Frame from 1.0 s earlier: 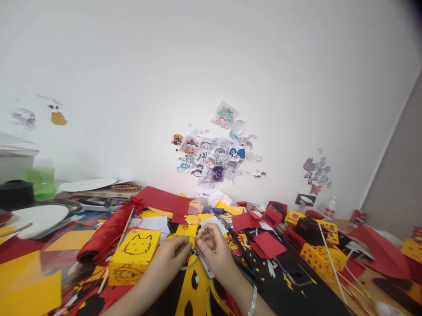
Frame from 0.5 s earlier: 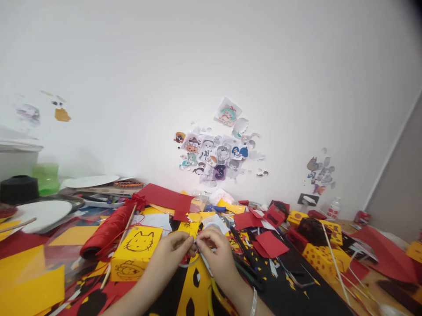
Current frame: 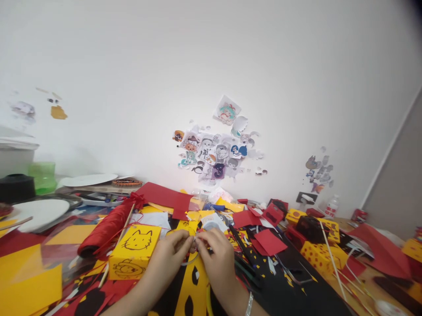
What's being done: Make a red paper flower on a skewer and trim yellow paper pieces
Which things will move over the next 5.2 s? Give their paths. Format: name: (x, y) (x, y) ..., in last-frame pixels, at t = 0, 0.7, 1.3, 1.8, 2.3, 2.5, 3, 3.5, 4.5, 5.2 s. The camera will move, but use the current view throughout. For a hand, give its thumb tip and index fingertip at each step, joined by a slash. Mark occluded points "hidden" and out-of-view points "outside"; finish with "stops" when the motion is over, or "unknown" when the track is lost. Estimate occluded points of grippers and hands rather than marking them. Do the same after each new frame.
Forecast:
left hand: (195, 236)/(191, 249) (197, 238)/(194, 251) (197, 238)/(195, 252) (193, 246)/(199, 255) (193, 241)/(196, 253) (192, 241)/(194, 253) (194, 241)/(200, 245) (189, 248)/(192, 258) (182, 246)/(187, 253) (189, 238)/(187, 251)
right hand: (198, 239)/(195, 242) (198, 239)/(196, 244) (198, 239)/(194, 236) (198, 242)/(191, 246) (200, 241)/(191, 246) (203, 238)/(196, 241) (204, 234)/(196, 230) (198, 240)/(195, 245) (195, 245)/(191, 248) (195, 242)/(192, 245)

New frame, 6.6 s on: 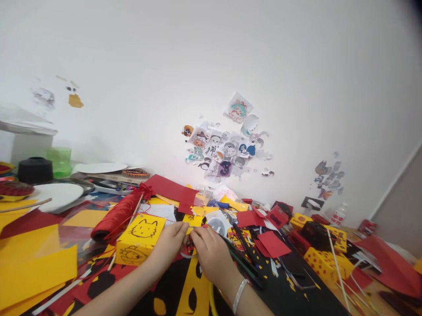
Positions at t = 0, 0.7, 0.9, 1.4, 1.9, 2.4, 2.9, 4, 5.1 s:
small yellow paper piece: (189, 230) (197, 233) (198, 232) (197, 233) (199, 231) (198, 231) (197, 234) stops
left hand: (193, 221)/(187, 237) (196, 232)/(191, 243) (197, 231)/(191, 244) (197, 232)/(193, 245) (192, 237)/(198, 245) (187, 239)/(196, 244) (186, 239)/(195, 246) (192, 238)/(197, 247) (192, 238)/(197, 247)
right hand: (198, 243)/(189, 235) (201, 235)/(198, 240) (200, 236)/(199, 241) (197, 235)/(197, 237) (202, 230)/(201, 243) (196, 234)/(196, 242) (198, 235)/(195, 238) (199, 237)/(196, 237) (198, 240)/(191, 242)

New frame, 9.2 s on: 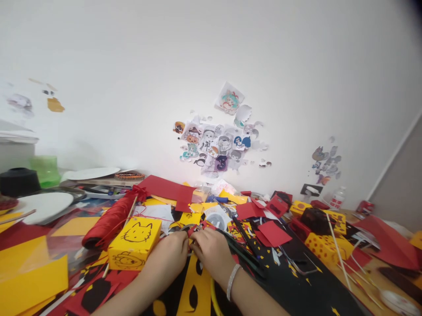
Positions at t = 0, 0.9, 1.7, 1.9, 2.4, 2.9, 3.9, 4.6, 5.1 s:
small yellow paper piece: (190, 239) (194, 235) (189, 238) (189, 241) (192, 233) (193, 231) (194, 232) stops
left hand: (184, 238)/(188, 248) (190, 233)/(191, 246) (184, 238)/(185, 250) (184, 241)/(186, 252) (189, 233)/(192, 242) (193, 230)/(192, 236) (193, 235)/(197, 233) (191, 233)/(193, 240) (186, 241)/(192, 245)
right hand: (189, 243)/(192, 244) (197, 235)/(194, 241) (191, 243)/(188, 248) (192, 243)/(189, 255) (194, 236)/(194, 245) (194, 236)/(193, 240) (192, 238)/(193, 230) (193, 235)/(195, 238) (194, 235)/(198, 240)

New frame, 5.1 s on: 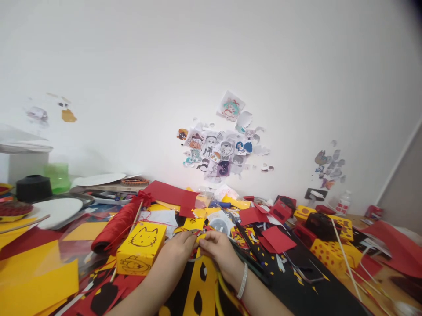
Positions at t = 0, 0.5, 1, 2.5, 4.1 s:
left hand: (190, 246)/(196, 250) (189, 248)/(194, 249) (188, 247)/(194, 251) (179, 245)/(188, 244) (188, 235)/(185, 240)
right hand: (198, 239)/(201, 244) (197, 238)/(200, 245) (196, 238)/(200, 249) (192, 268)/(197, 261) outside/(161, 309)

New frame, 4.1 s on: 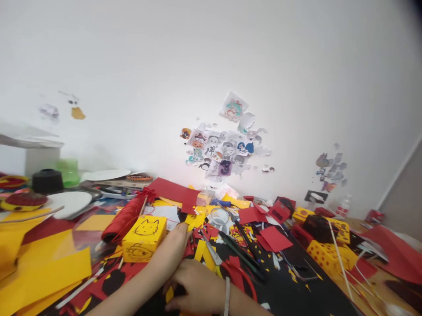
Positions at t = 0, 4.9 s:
right hand: (164, 315)/(164, 294) (180, 277)/(183, 270)

